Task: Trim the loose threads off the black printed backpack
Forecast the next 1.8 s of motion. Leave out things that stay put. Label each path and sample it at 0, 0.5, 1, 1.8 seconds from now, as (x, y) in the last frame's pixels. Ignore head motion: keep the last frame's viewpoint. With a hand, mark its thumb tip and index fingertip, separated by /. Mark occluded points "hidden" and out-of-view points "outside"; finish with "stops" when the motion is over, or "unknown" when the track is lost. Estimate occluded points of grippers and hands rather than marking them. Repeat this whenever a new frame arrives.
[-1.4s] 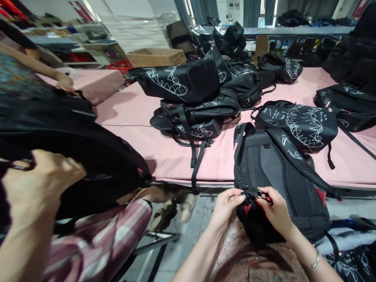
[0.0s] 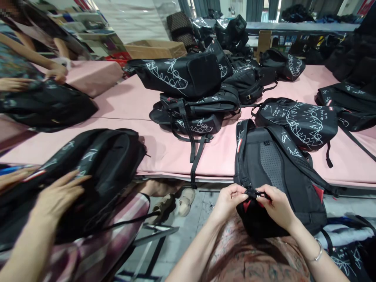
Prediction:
right hand: (259, 197)/(256, 197) (261, 191)/(258, 193) (262, 193)/(259, 187) (267, 190)/(261, 188)

